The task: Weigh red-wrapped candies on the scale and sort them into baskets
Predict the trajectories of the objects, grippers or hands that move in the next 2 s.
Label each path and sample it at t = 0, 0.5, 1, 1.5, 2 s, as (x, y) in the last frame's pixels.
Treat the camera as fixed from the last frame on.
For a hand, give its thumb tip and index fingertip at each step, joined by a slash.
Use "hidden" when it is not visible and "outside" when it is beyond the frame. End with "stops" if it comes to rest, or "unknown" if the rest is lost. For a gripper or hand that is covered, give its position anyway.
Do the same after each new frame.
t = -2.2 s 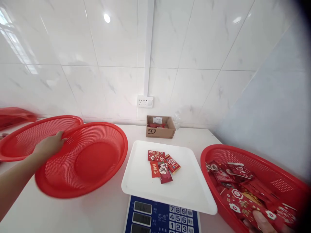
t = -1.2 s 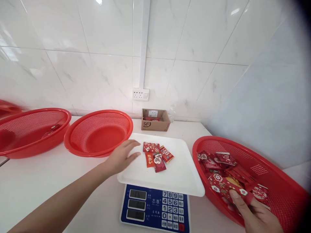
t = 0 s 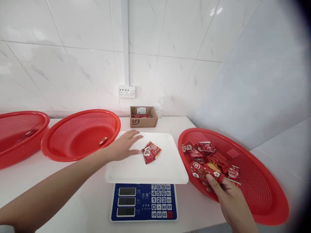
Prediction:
red floral candy packet: (206, 173) (203, 173) (203, 173) (165, 167) (156, 166)
pair of red candy packets: (151, 152) (153, 152) (119, 145) (88, 139) (88, 139)
left hand: (141, 152)/(142, 137) (160, 160)/(153, 151) (111, 127)/(108, 128) (159, 181)/(166, 164) (142, 165)/(147, 157)
right hand: (205, 174)/(202, 172) (204, 174)/(200, 170) (205, 174)/(201, 173) (169, 166)/(161, 170) (160, 163)/(153, 168)

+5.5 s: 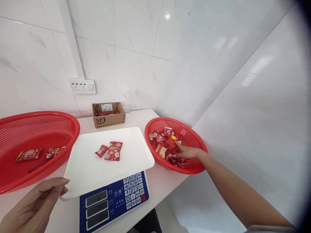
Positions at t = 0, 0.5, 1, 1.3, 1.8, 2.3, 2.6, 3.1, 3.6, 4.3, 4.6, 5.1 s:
small orange-red candy: hidden hidden hidden (172, 145) (108, 164) (105, 164) (103, 171) (104, 165) (107, 166) (106, 161) (106, 161) hidden
dark red packet with white emblem: hidden hidden hidden hidden (113, 159) (122, 162) (117, 162) (113, 161) (110, 162) (112, 159) stops
right hand: (172, 157)/(174, 140) (171, 164)/(163, 145) (177, 150)/(170, 137) (169, 135)/(167, 128) (118, 149)/(117, 139) (127, 157)/(130, 141) (126, 165)/(122, 153) (121, 162)/(118, 155) (121, 166)/(117, 157) (159, 155)/(158, 149) (162, 156)/(161, 150) (162, 156)/(161, 152)

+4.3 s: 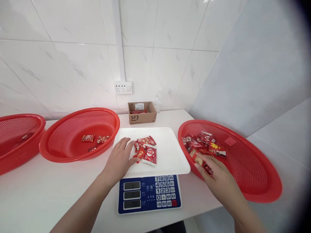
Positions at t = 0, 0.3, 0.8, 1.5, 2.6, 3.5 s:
left hand: (136, 156)/(135, 143) (137, 155)/(137, 142) (158, 168)/(158, 144) (152, 148)/(151, 134) (145, 157)/(146, 156) (157, 155)/(154, 138)

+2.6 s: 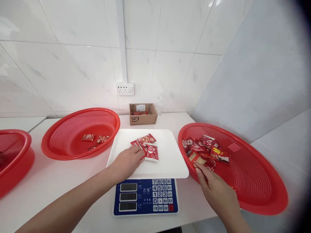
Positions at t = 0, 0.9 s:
left hand: (142, 158)/(144, 158) (155, 157)/(153, 140)

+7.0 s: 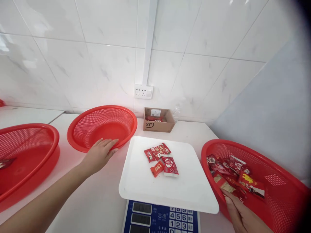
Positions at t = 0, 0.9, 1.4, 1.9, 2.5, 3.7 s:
red floral candy packet: (161, 151) (161, 151) (161, 151) (161, 151) (162, 150) (164, 161)
small orange-red candy: (157, 169) (161, 167) (151, 157) (107, 137) stops
dark red packet with white emblem: (170, 166) (170, 166) (170, 166) (170, 166) (172, 170) (172, 176)
left hand: (117, 148)/(119, 142) (165, 169)/(161, 163) (149, 157)/(148, 156) (141, 142)/(139, 137) (160, 158)/(165, 144) (173, 177)/(165, 158)

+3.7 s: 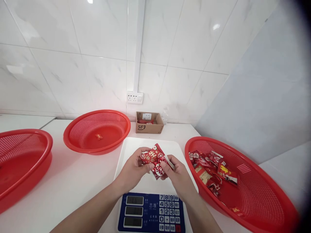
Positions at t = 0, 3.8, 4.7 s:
dark red packet with white emblem: (160, 168) (109, 135) (109, 135)
left hand: (157, 164)/(152, 152) (113, 165)/(114, 162) (110, 163)/(111, 161)
right hand: (161, 159)/(161, 165) (221, 157)/(219, 157) (171, 163)/(168, 155)

